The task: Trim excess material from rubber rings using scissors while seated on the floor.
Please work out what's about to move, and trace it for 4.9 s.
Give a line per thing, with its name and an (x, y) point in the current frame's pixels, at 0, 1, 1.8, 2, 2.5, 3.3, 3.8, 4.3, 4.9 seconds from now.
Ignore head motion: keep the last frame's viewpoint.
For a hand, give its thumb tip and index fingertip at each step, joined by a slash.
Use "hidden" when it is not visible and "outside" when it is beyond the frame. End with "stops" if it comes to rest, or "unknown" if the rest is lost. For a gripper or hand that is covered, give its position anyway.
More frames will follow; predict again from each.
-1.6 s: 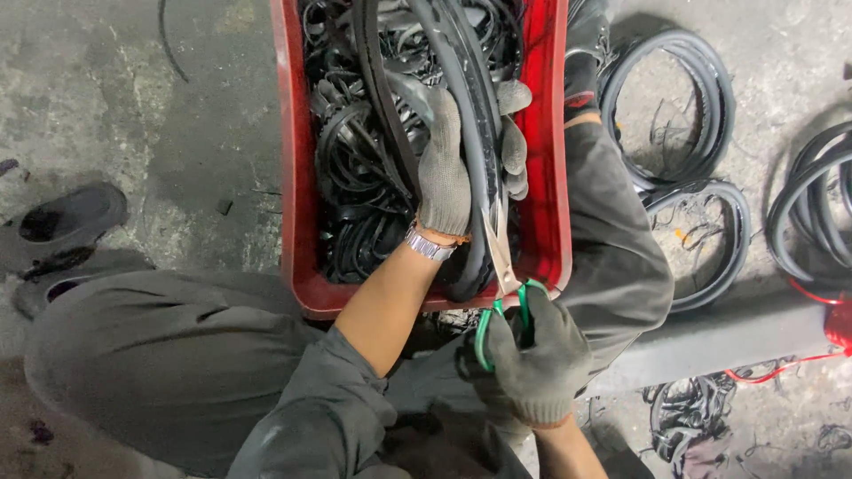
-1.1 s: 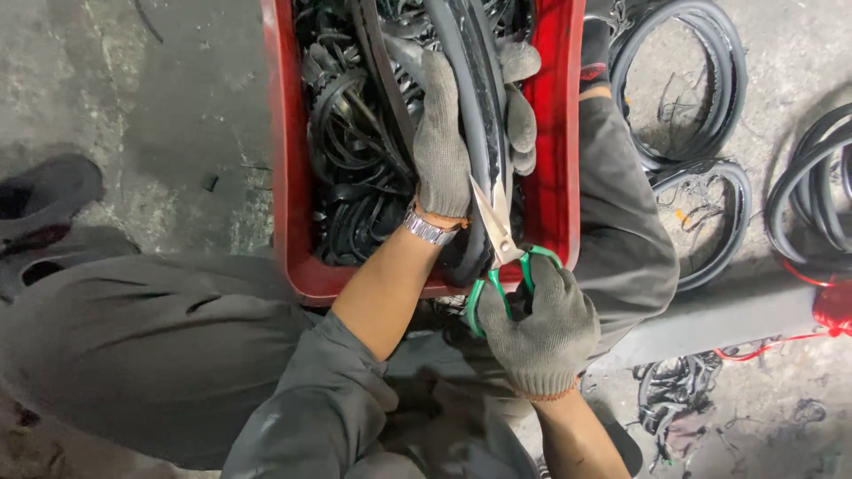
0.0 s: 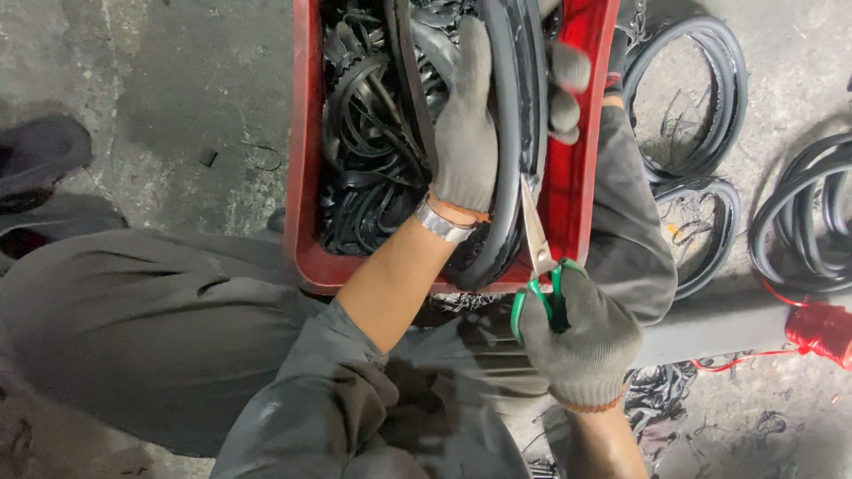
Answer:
green-handled scissors: (542, 261) (531, 271) (533, 253) (537, 250) (544, 254) (542, 268) (544, 256) (545, 242) (542, 246)
black rubber ring: (519, 113) (539, 117) (532, 120) stops
left hand: (470, 34)/(547, 25) (503, 51)/(569, 112) (500, 77)/(535, 67) (506, 89)/(512, 48) (502, 89)/(511, 51) (495, 46)/(557, 94) (495, 55)/(559, 93) (506, 43)/(556, 100) (496, 50)/(551, 83)
right hand: (531, 283)/(555, 275) (512, 294)/(539, 286) (511, 279)/(541, 274) (513, 278)/(551, 267) (531, 279)/(554, 268) (530, 298)/(559, 278) (529, 286)/(560, 270) (528, 275)/(553, 269) (525, 278)/(557, 263)

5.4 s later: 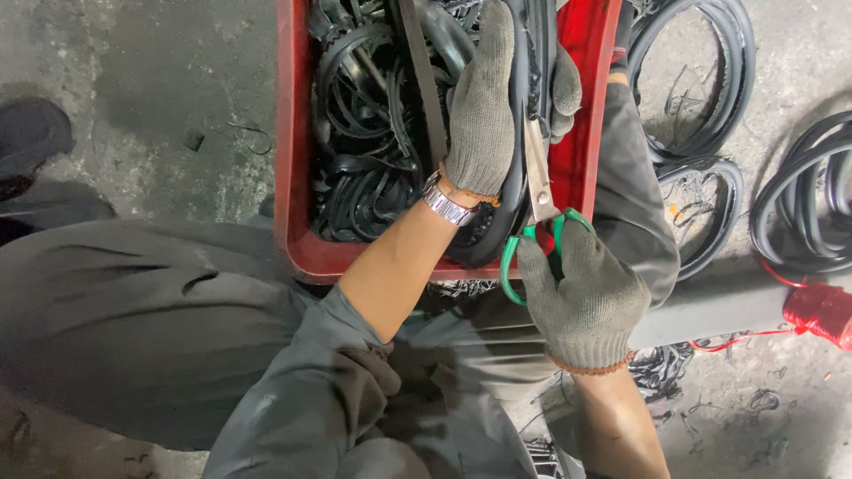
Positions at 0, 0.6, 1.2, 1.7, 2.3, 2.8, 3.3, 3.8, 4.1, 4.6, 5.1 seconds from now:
green-handled scissors: (543, 202) (544, 223) (549, 177) (554, 221) (523, 241) (518, 227) (523, 218) (525, 232) (547, 232) (529, 233) (535, 215)
black rubber ring: (530, 93) (534, 95) (529, 92) (524, 99) (521, 81) (522, 82) (514, 82) (524, 85) stops
left hand: (494, 23)/(558, 94) (498, 17)/(561, 75) (496, 46)/(549, 76) outside (493, 15)/outside (516, 65)/outside outside/(541, 26) (500, 16)/(546, 27) (511, 24)/(558, 34) (523, 55)/(528, 4) (526, 59)/(532, 8)
right hand: (521, 237)/(559, 223) (524, 252)/(557, 244) (531, 217)/(565, 211) (538, 253)/(564, 238) (501, 269)/(529, 270) (498, 248)/(527, 256) (502, 244)/(535, 239) (513, 258)/(534, 249) (531, 261)/(551, 255) (514, 263)/(543, 246) (513, 241)/(543, 243)

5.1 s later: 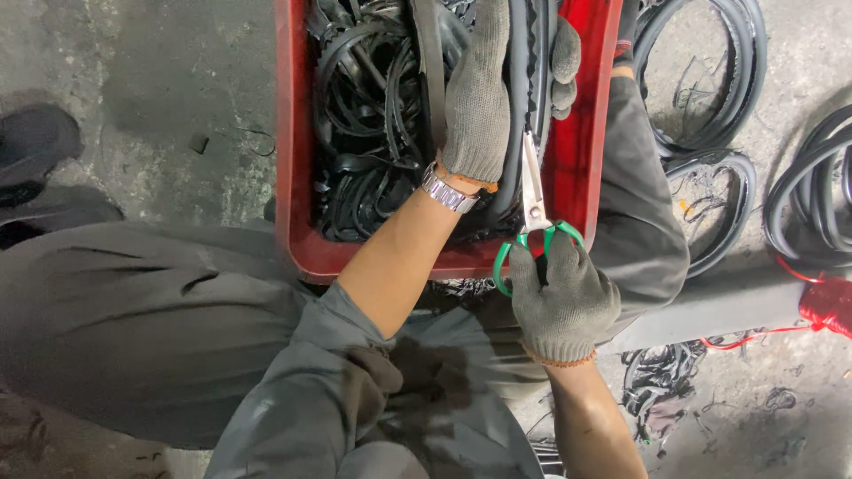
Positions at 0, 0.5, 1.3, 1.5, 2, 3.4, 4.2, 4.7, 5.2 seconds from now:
green-handled scissors: (535, 214) (534, 209) (527, 193) (533, 190) (536, 209) (536, 173) (536, 214) (520, 249) (524, 232)
black rubber ring: (528, 82) (522, 83) (518, 83) (519, 81) (525, 83) (520, 80) (514, 86) (503, 87) (514, 92)
left hand: (523, 57)/(527, 5) (493, 4)/(553, 49) (485, 15)/(543, 59) (484, 14)/(544, 66) (491, 17)/(560, 6) (493, 19)/(552, 70) (466, 9)/outside outside/(530, 43) (484, 12)/(548, 73)
right hand: (514, 241)/(544, 242) (511, 235)/(538, 226) (507, 225)/(548, 202) (515, 222)/(552, 201) (518, 236)/(547, 226) (516, 209)/(551, 194) (534, 236)/(519, 233) (508, 279)/(536, 255) (504, 262)/(532, 256)

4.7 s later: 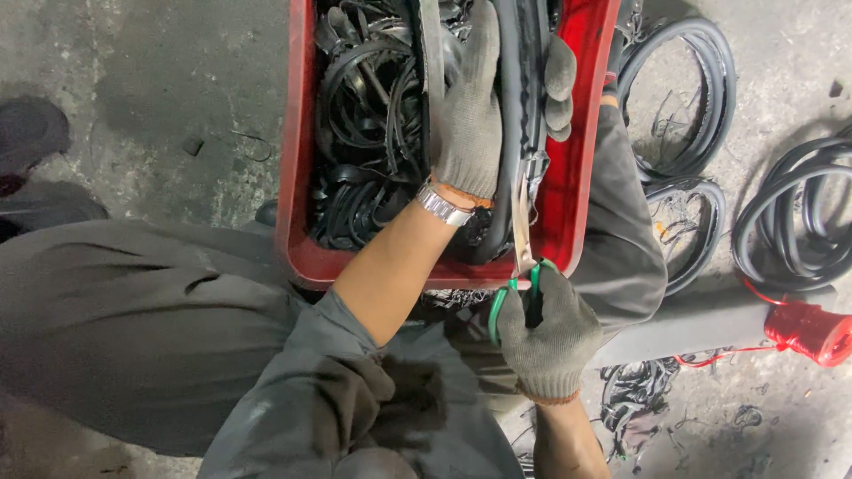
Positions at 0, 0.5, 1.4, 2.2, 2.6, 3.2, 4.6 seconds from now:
green-handled scissors: (523, 257) (528, 241) (534, 214) (548, 222) (543, 219) (543, 229) (541, 197)
left hand: outside/(548, 59) (503, 27)/(560, 89) (505, 32)/(556, 79) (506, 41)/(557, 70) (506, 42)/(561, 82) (505, 44)/(560, 64) (505, 37)/(553, 96)
right hand: (511, 286)/(538, 263) (508, 269)/(534, 264) (514, 244)/(547, 227) (529, 248)/(550, 245) (529, 250)/(551, 241) (527, 259)/(549, 247) (523, 229)/(555, 217)

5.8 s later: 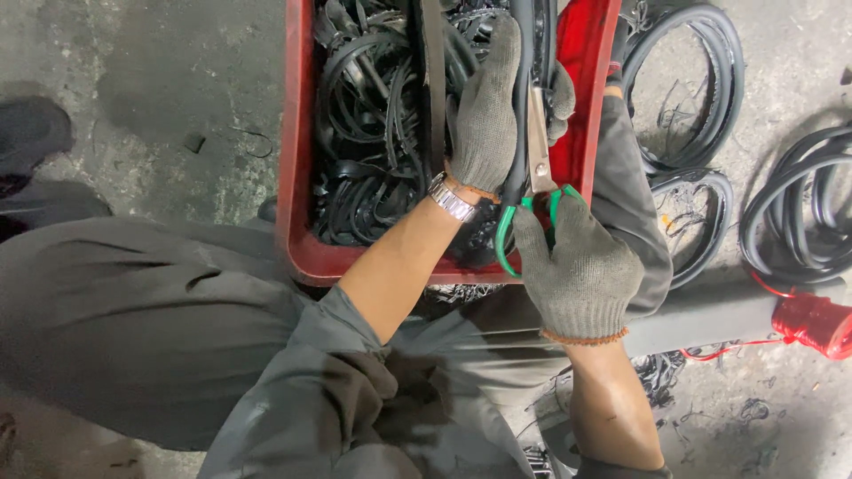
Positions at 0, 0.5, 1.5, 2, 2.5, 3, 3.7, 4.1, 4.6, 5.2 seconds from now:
green-handled scissors: (541, 176) (560, 163) (541, 246) (553, 216) (559, 208) (561, 220) (555, 211) (558, 202) (638, 195) (607, 211)
black rubber ring: (528, 93) (541, 95) (559, 94) (556, 102) (551, 102) stops
left hand: (504, 31)/(550, 77) (520, 52)/(558, 69) (532, 44)/(556, 30) (518, 82)/(536, 23) (526, 74)/(534, 18) (524, 29)/(562, 16) (525, 27)/(576, 47) (532, 22)/(578, 80) (518, 12)/(571, 67) (525, 22)/(576, 49)
right hand: (519, 208)/(552, 202) (548, 194)/(564, 199) (526, 272)/(548, 254) (530, 245)/(562, 234) (538, 237)/(572, 224) (542, 247)/(561, 245) (537, 244)/(563, 240) (536, 233)/(563, 228) (630, 216)/(617, 216) (598, 239)/(614, 230)

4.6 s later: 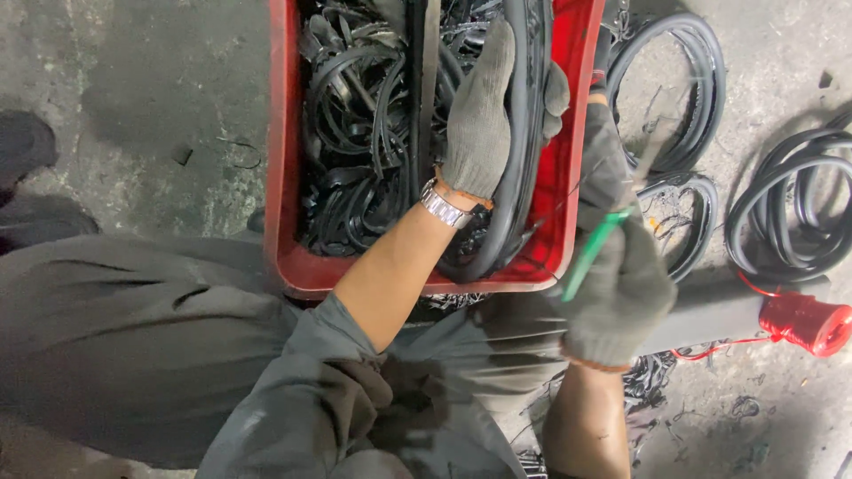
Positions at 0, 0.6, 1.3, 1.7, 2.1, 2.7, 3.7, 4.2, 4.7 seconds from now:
green-handled scissors: (623, 206) (593, 221) (526, 239) (516, 237) (530, 234) (561, 255) (545, 231) (546, 211) (539, 239)
black rubber ring: (526, 109) (530, 111) (528, 112) (515, 108) (513, 112) (570, 69) (558, 109) (550, 106) (557, 107)
left hand: (492, 26)/(550, 78) (500, 36)/(556, 60) (498, 30)/(551, 77) (479, 28)/(537, 56) (480, 32)/(540, 51) (532, 17)/outside (529, 83)/(570, 83) (529, 63)/(575, 94) (532, 64)/(590, 78)
right hand: (615, 229)/(603, 227) (584, 251)/(601, 240) (498, 273)/(533, 264) (490, 270)/(523, 260) (514, 264)/(529, 262) (537, 288)/(561, 274) (518, 255)/(548, 251) (525, 240)/(562, 223) (524, 267)/(549, 247)

